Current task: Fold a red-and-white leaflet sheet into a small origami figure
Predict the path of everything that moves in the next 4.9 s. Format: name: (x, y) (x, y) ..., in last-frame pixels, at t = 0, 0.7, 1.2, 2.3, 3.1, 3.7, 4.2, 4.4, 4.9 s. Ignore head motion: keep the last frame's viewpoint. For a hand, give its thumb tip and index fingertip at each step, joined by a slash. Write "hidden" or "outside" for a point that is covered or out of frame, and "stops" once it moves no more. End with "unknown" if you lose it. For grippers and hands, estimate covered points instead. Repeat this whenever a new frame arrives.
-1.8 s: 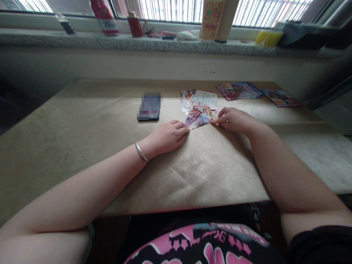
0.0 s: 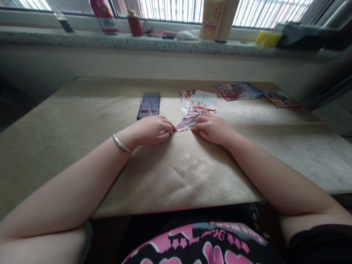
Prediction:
red-and-white leaflet sheet: (190, 121) (188, 120) (191, 120) (193, 121) (190, 126) (192, 124) (191, 126) (191, 128) (189, 133)
left hand: (170, 133)/(174, 137) (172, 133)/(176, 135) (168, 133)/(173, 136) (170, 135)/(173, 136) (180, 136)/(188, 128) (182, 137)/(189, 128) (182, 135)/(188, 131) (183, 134)/(187, 118) (183, 132)/(184, 111)
right hand: (198, 130)/(192, 131) (194, 131)/(186, 131) (205, 128)/(196, 130) (212, 122)/(208, 121) (198, 125)/(194, 117) (206, 115)/(205, 126) (198, 136)/(195, 122) (197, 139)/(193, 123) (196, 137)/(194, 134)

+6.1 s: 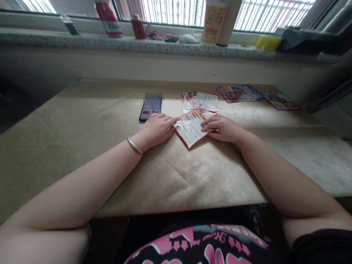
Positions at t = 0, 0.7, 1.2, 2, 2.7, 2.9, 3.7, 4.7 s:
red-and-white leaflet sheet: (193, 127) (195, 120) (193, 121) (190, 119) (188, 123) (189, 123) (188, 119) (188, 117)
left hand: (175, 127)/(179, 119) (174, 123)/(170, 125) (175, 124)/(168, 125) (174, 124)/(173, 120) (174, 131)/(178, 127) (178, 135)/(183, 130) (182, 133)/(184, 136) (180, 126)/(175, 129)
right hand: (207, 134)/(202, 134) (213, 129)/(215, 132) (207, 128)/(216, 131) (207, 132)/(211, 133) (202, 137)/(202, 137) (201, 136)/(201, 135) (201, 136)/(201, 136) (198, 133)/(196, 132)

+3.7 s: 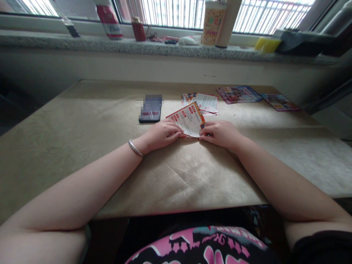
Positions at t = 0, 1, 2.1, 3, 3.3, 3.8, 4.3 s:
left hand: (182, 134)/(183, 137) (180, 127)/(175, 130) (178, 123)/(176, 124) (182, 131)/(184, 129) (182, 130)/(184, 130) (184, 134)/(186, 130) (188, 137)/(190, 130)
right hand: (200, 137)/(201, 137) (198, 134)/(195, 133) (197, 133)/(193, 132) (198, 132)/(195, 132) (198, 132)/(196, 132) (203, 132)/(199, 133) (207, 132)/(202, 134)

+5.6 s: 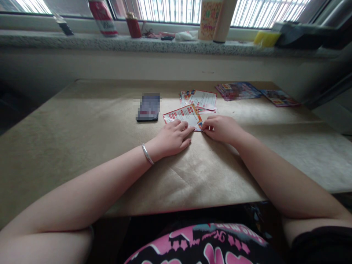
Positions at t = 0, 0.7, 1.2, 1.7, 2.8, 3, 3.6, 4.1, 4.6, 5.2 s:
left hand: (192, 140)/(195, 128) (192, 143)/(195, 129) (193, 143)/(196, 129) (192, 143)/(195, 130) (193, 142)/(198, 132) (192, 141)/(197, 131) (185, 137)/(188, 133) (181, 139)/(189, 131) (180, 138)/(186, 131) (181, 141)/(188, 131)
right hand: (205, 130)/(203, 132) (204, 130)/(201, 131) (206, 131)/(201, 134) (212, 131)/(207, 134) (204, 132)/(201, 134) (204, 132)/(201, 134) (204, 132)/(202, 135) (204, 133)/(202, 135) (203, 133)/(201, 134) (195, 133)/(189, 133)

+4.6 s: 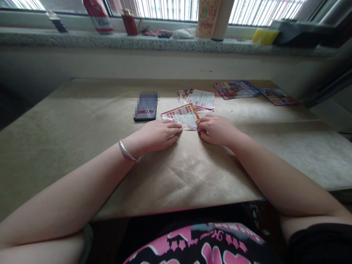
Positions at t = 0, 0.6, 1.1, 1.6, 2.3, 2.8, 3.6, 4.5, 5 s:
left hand: (177, 138)/(184, 131) (178, 140)/(185, 130) (172, 134)/(178, 132) (165, 132)/(168, 134) (176, 136)/(183, 132) (162, 131)/(169, 133) (176, 135)/(183, 130) (164, 129)/(166, 132) (165, 128)/(164, 128)
right hand: (201, 132)/(199, 133) (192, 133)/(187, 133) (200, 133)/(196, 134) (202, 133)/(199, 135) (198, 131)/(194, 131) (200, 131)/(197, 132) (191, 133)/(185, 132) (204, 131)/(200, 134) (208, 130)/(204, 135)

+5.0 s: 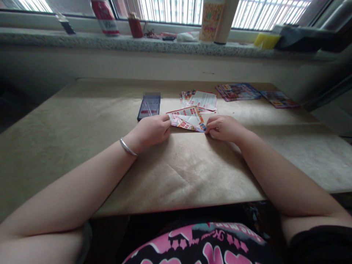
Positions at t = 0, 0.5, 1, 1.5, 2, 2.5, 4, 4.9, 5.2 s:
red-and-white leaflet sheet: (186, 120) (189, 117) (189, 117) (189, 118) (191, 118) (191, 125) (192, 125) (198, 128) (198, 127)
left hand: (169, 128)/(167, 128) (185, 139)/(188, 130) (185, 134)/(184, 131) (174, 128)/(173, 128) (189, 140)/(194, 127) (181, 134)/(182, 133) (175, 134)/(182, 133) (182, 138)/(188, 129) (181, 138)/(190, 130)
right hand: (210, 131)/(206, 135) (207, 132)/(202, 136) (208, 131)/(204, 135) (209, 131)/(205, 136) (214, 120)/(208, 118) (213, 124)/(202, 117) (201, 136)/(202, 137) (202, 125)/(205, 129) (201, 126)/(204, 130)

